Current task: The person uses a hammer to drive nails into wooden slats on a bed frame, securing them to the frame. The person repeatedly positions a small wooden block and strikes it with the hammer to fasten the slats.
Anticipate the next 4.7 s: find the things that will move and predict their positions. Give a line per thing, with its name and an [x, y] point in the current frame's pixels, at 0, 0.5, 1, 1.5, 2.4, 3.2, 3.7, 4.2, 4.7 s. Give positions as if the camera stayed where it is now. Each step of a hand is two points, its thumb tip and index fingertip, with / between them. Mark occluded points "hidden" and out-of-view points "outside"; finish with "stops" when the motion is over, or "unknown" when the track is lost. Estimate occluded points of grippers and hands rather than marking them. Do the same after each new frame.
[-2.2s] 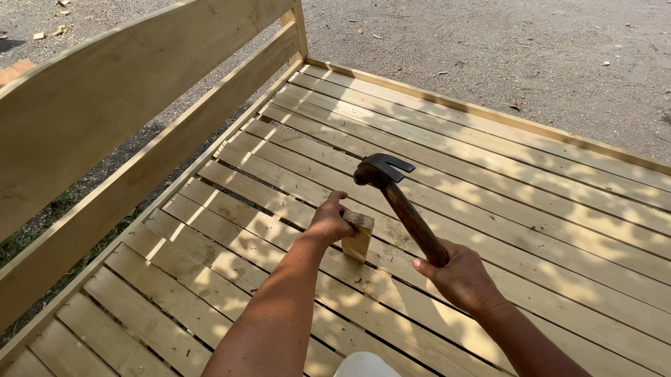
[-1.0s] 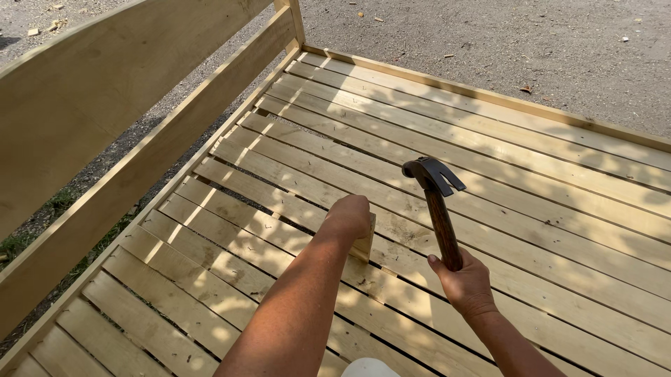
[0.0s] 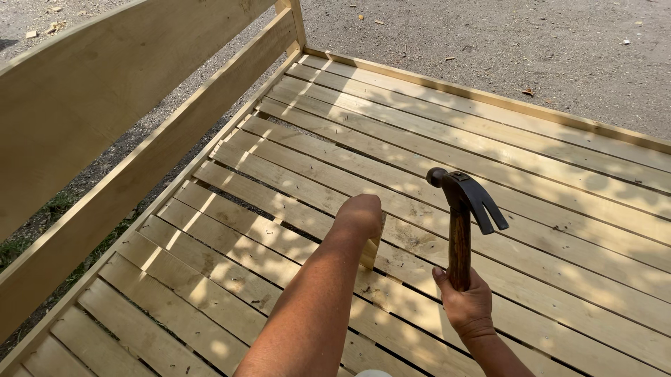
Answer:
claw hammer with wooden handle: [460, 228] [459, 236] [434, 266] [427, 311] [443, 295] [427, 306] [413, 292] [413, 246] [400, 251]
small wooden block: [372, 244] [373, 248] [371, 250] [360, 253] [390, 221] [363, 279] [355, 289] [359, 275] [363, 278]
left hand: [370, 234]/[370, 222] [373, 237]/[373, 225] [376, 229]/[369, 226] [367, 234]/[367, 229] [384, 219]/[388, 212] [360, 253]/[359, 242] [349, 277]/[358, 267] [360, 273]/[350, 235] [363, 273]/[351, 226]
right hand: [434, 276]/[445, 293] [434, 286]/[441, 300] [421, 306]/[431, 315] [414, 340]/[426, 346] [431, 329]/[440, 340] [442, 346]/[457, 350] [415, 336]/[425, 336] [405, 313]/[427, 330] [408, 314]/[413, 307]

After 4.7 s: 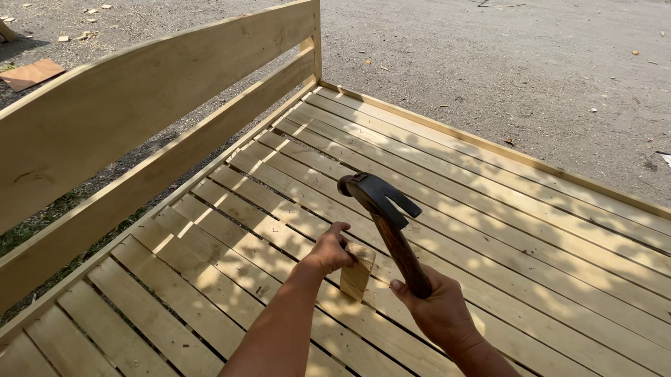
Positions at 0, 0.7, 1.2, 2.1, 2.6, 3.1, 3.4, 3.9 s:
claw hammer with wooden handle: [393, 237] [430, 277] [417, 312] [400, 327] [406, 339] [396, 336] [396, 338] [399, 346]
small wooden block: [356, 271] [361, 293] hidden hidden [367, 263] [333, 271] [327, 273] hidden
left hand: [358, 266]/[350, 226] [387, 282]/[365, 268] [366, 280]/[355, 288] [367, 284]/[355, 286] [372, 229]/[360, 219] [336, 247]/[339, 237] [324, 252]/[326, 236] [354, 238]/[345, 233]
right hand: [396, 288]/[400, 286] [423, 318]/[434, 330] [417, 348]/[427, 348] [399, 365]/[407, 360] [411, 371]/[419, 367] [412, 373]/[418, 366] [403, 357]/[407, 351] [404, 360]/[410, 368]

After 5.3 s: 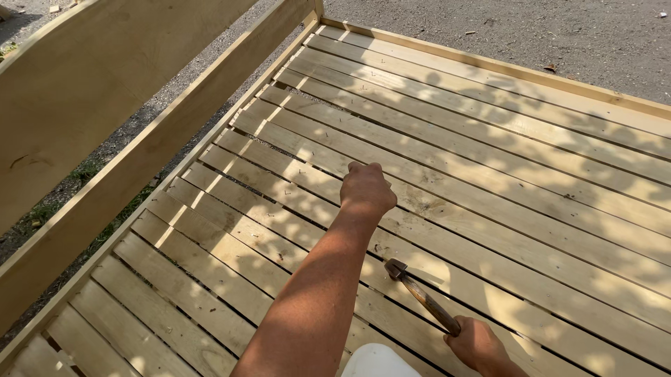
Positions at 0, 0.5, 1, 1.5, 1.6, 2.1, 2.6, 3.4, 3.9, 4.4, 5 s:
claw hammer with wooden handle: [425, 299] [410, 291] [390, 213] [377, 169] [380, 161] [413, 136] [410, 134] [408, 130] [441, 57] [430, 12] [409, 2]
small wooden block: hidden [381, 187] [338, 222] hidden hidden hidden hidden hidden [391, 106] [381, 70] [371, 46]
left hand: [386, 194]/[371, 178] [384, 196]/[365, 175] [348, 201]/[327, 180] [351, 145]/[339, 125] [359, 138]/[347, 119] [379, 139]/[362, 116] [391, 140]/[376, 118] [388, 134]/[380, 115] [388, 73]/[376, 60] [380, 58]/[360, 32] [370, 33]/[350, 12]
right hand: [445, 338]/[450, 335] [431, 334]/[440, 333] [387, 251]/[400, 258] [377, 206]/[388, 214] [382, 198]/[394, 207] [418, 173]/[432, 181] [422, 168]/[437, 171] [421, 160]/[429, 160] [462, 83]/[477, 88] [439, 46]/[451, 58] [408, 36]/[421, 53]

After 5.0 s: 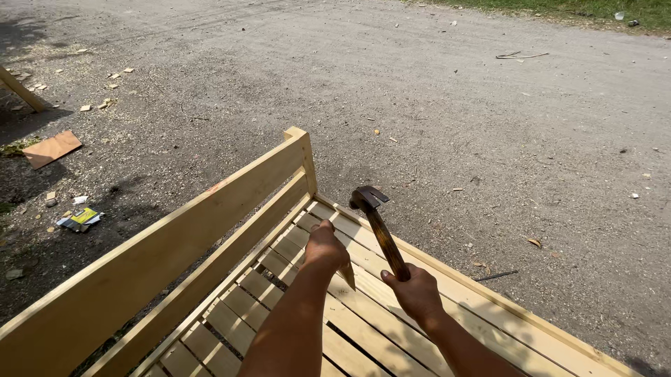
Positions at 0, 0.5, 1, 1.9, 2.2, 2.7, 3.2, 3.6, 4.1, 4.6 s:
claw hammer with wooden handle: [384, 238] [390, 223] [378, 232] [380, 244] [384, 249] [363, 258] [365, 264] [364, 251] [395, 253] [397, 273]
small wooden block: [346, 271] [351, 251] [345, 247] [341, 257] [347, 244] [345, 243] [343, 241] [341, 240] [349, 236] [352, 229]
left hand: [346, 262]/[331, 233] [345, 239]/[332, 219] [338, 240]/[324, 227] [344, 261]/[326, 244] [351, 247]/[333, 228] [351, 240]/[339, 231] [344, 236]/[340, 233] [353, 239]/[339, 232] [355, 244]/[338, 228] [357, 236]/[342, 220]
right hand: [380, 275]/[393, 285] [405, 251]/[416, 258] [383, 259]/[392, 266] [384, 271]/[395, 279] [382, 276]/[389, 283] [371, 286]/[380, 290] [370, 289]/[378, 294] [369, 280]/[378, 283] [392, 285]/[403, 294] [395, 301]/[405, 310]

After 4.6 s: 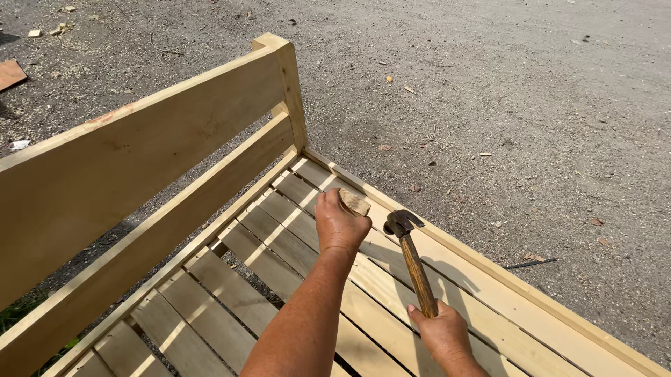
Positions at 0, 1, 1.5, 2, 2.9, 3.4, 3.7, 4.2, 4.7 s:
claw hammer with wooden handle: [414, 267] [384, 240] [424, 219] [391, 269] [392, 270] [391, 265] [395, 254] [392, 271] [391, 275]
small wooden block: [354, 205] [343, 212] [347, 206] [349, 202] [358, 208] [354, 215] [351, 212] [362, 216] [354, 186]
left hand: [362, 217]/[341, 192] [352, 224]/[333, 205] [357, 220]/[335, 198] [359, 220]/[338, 197] [364, 224]/[343, 199] [367, 230]/[340, 201] [363, 221]/[337, 198] [373, 229]/[351, 212] [366, 203]/[346, 183]
right hand: [408, 307]/[422, 319] [377, 287]/[392, 295] [406, 260]/[420, 277] [390, 305]/[402, 314] [394, 301]/[402, 305] [391, 302]/[400, 299] [391, 290]/[400, 291] [392, 307]/[402, 312] [395, 312]/[403, 320]

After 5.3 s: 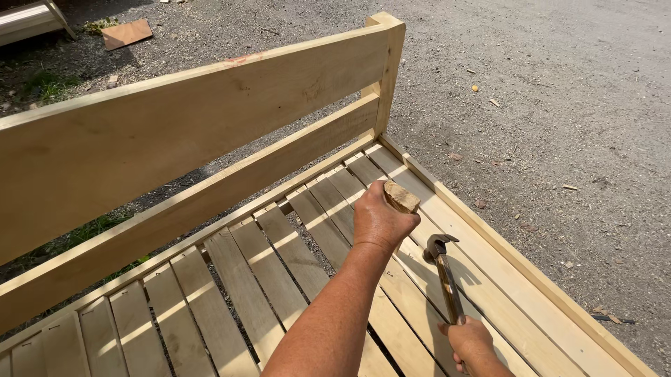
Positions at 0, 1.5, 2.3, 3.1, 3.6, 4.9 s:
claw hammer with wooden handle: [447, 285] [443, 225] [478, 234] [426, 284] [434, 284] [435, 273]
small wooden block: [401, 198] [399, 206] [405, 209] stops
left hand: [415, 216]/[394, 191] [409, 221]/[393, 194] [411, 230]/[394, 200] [412, 235]/[395, 193] [411, 232]/[397, 198] [421, 236]/[397, 198]
right hand: [441, 326]/[451, 335] [422, 278]/[436, 291] [452, 281]/[463, 296] [425, 325]/[439, 334] [428, 329]/[438, 335] [425, 309]/[434, 312]

